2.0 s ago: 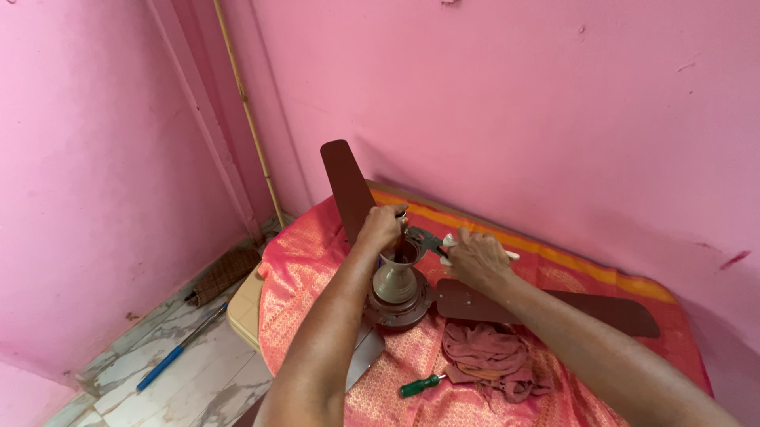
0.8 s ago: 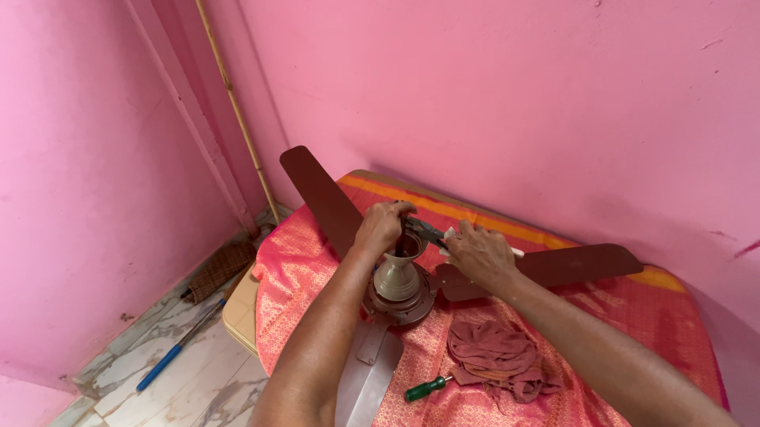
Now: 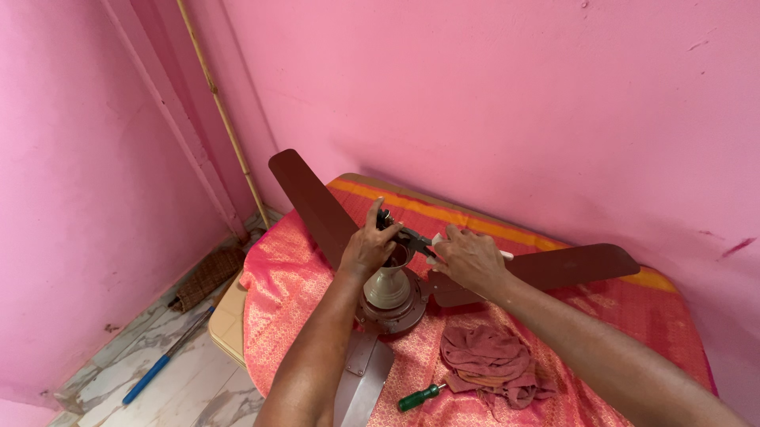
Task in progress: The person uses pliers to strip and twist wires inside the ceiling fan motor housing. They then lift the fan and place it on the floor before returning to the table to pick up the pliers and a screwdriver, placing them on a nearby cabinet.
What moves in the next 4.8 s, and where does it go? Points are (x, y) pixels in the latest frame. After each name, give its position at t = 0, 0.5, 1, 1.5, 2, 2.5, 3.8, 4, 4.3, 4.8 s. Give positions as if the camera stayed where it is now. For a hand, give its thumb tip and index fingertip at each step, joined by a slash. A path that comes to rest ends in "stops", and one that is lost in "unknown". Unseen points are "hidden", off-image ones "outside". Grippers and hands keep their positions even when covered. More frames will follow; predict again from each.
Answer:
left hand: (393, 242)/(401, 225) (390, 240)/(395, 225) (391, 238)/(398, 220) (389, 237)/(396, 222) (396, 241)/(402, 219) (397, 238)/(398, 218) (387, 212)/(412, 193) (385, 220)/(412, 200) (390, 222)/(419, 199) (392, 228)/(424, 206)
right hand: (429, 266)/(445, 249) (439, 271)/(441, 248) (437, 265)/(428, 235) (439, 266)/(432, 226) (435, 269)/(434, 236) (451, 247)/(452, 210) (459, 262)/(454, 221) (465, 271)/(458, 228) (473, 277)/(458, 234) (483, 284)/(457, 242)

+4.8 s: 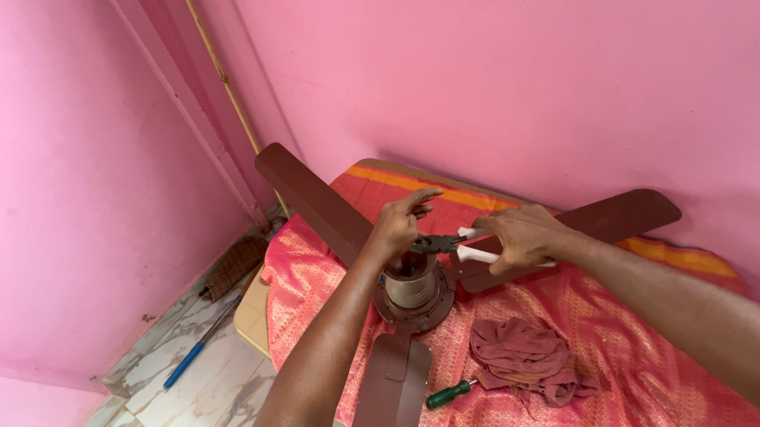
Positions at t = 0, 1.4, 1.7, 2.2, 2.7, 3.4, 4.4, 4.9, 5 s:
white-handled pliers: (465, 243) (460, 279) (459, 285) (460, 277) (463, 281) (477, 276) (467, 283) (455, 277) (456, 278)
left hand: (406, 215)/(439, 189) (405, 219)/(438, 199) (406, 220)/(431, 203) (411, 218)/(436, 207) (411, 218)/(434, 209) (405, 219)/(427, 207) (411, 248)/(401, 242) (450, 285)/(445, 293) (456, 280)/(454, 292)
right hand: (505, 272)/(477, 227) (487, 275)/(444, 300) (473, 299)/(448, 301) (466, 321)/(472, 263) (471, 305)/(463, 281) (503, 264)/(460, 288) (476, 279)/(487, 270) (453, 321)/(470, 300) (453, 325)/(475, 299)

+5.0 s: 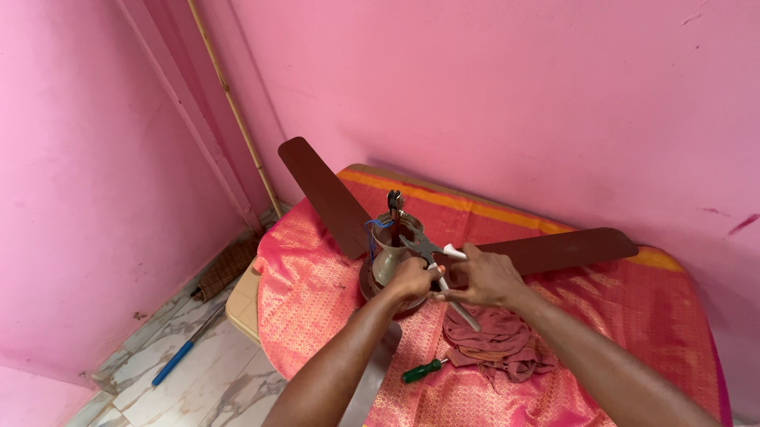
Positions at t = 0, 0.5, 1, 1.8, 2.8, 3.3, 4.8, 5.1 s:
white-handled pliers: (443, 263) (458, 245) (447, 242) (446, 243) (444, 241) (442, 239) (447, 250) (444, 254)
left hand: (443, 266)/(441, 278) (411, 206)/(410, 177) (393, 232)/(385, 196) (400, 235)/(408, 204) (397, 236)/(402, 218) (392, 237)/(399, 215) stops
right hand: (440, 304)/(460, 284) (453, 280)/(474, 257) (443, 274)/(467, 256) (451, 275)/(471, 259) (446, 283)/(446, 229) (446, 263)/(445, 220) (455, 275)/(453, 250) (452, 281)/(453, 259)

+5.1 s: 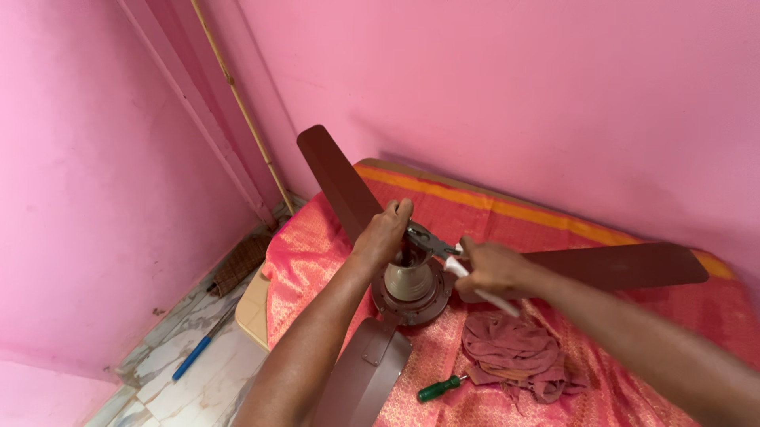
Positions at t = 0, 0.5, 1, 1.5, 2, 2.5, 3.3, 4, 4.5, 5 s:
white-handled pliers: (457, 262) (492, 275) (506, 340) (522, 354) stops
small metal pin: hidden hidden hidden hidden hidden hidden (388, 275) (455, 262) (437, 249) (444, 229)
left hand: (396, 244)/(403, 216) (398, 227)/(415, 200) (397, 245)/(387, 194) (334, 301)/(328, 282) (329, 346)/(330, 341) (336, 350)/(337, 346) (382, 277)/(384, 277) (449, 261)/(453, 263) (430, 248)/(434, 248) (408, 233)/(403, 201)
right hand: (466, 292)/(467, 266) (485, 297)/(507, 271) (505, 354)/(516, 326) (398, 314)/(399, 311) (370, 301)/(368, 303) (373, 300)/(372, 298) (389, 277)/(388, 270) (459, 264)/(457, 262) (445, 253)/(442, 251) (450, 228)/(451, 226)

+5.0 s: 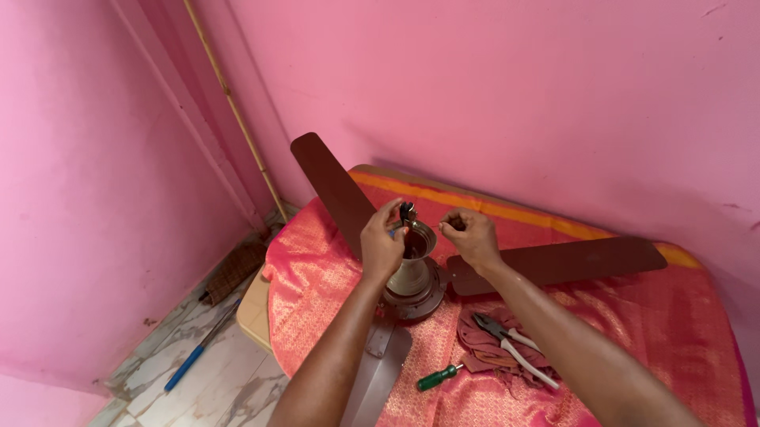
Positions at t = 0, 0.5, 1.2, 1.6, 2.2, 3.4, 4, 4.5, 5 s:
left hand: (404, 229)/(399, 200) (416, 221)/(419, 199) (415, 222)/(420, 199) (417, 223)/(421, 200) (402, 244)/(399, 236) (456, 150)/(439, 160) (427, 183)/(432, 153) (403, 258)/(390, 231) (393, 299)/(365, 270)
right hand: (441, 224)/(442, 223) (435, 222)/(434, 218) (428, 231)/(426, 222) (431, 245)/(428, 231) (447, 243)/(446, 233) (425, 204)/(429, 197) (428, 204)/(434, 210) (445, 240)/(449, 246) (444, 300)/(446, 297)

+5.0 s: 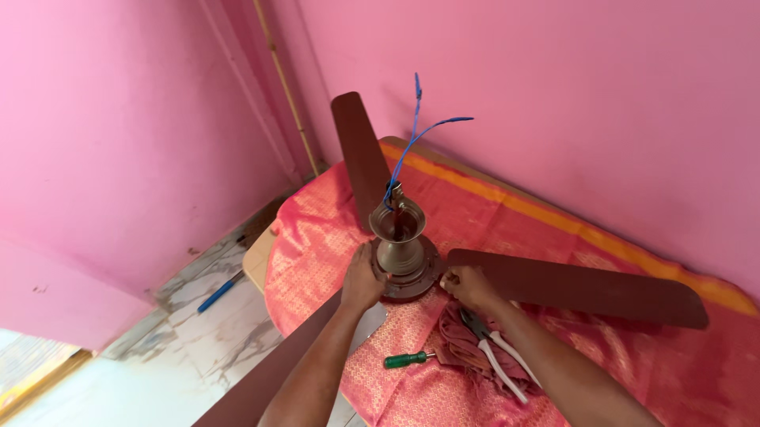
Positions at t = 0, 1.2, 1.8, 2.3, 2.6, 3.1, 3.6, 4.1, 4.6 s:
brown three-blade ceiling fan: (404, 263) (401, 273) (401, 293) (409, 287) (406, 284) (404, 283) (404, 283) (407, 286) (407, 288)
left hand: (387, 272)/(365, 238) (394, 292)/(373, 255) (377, 295)/(374, 296) (372, 276)/(381, 285) (362, 270)/(365, 283) (373, 275)/(363, 285) (351, 261)/(371, 280) (361, 264)/(373, 284) (363, 271)/(373, 296)
right hand: (444, 284)/(448, 281) (385, 249)/(395, 229) (392, 266)/(402, 232) (395, 223)/(397, 212) (393, 262)/(397, 252) (391, 245)/(450, 173) (392, 255)/(417, 202) (390, 221)/(404, 180) (382, 227)/(394, 233)

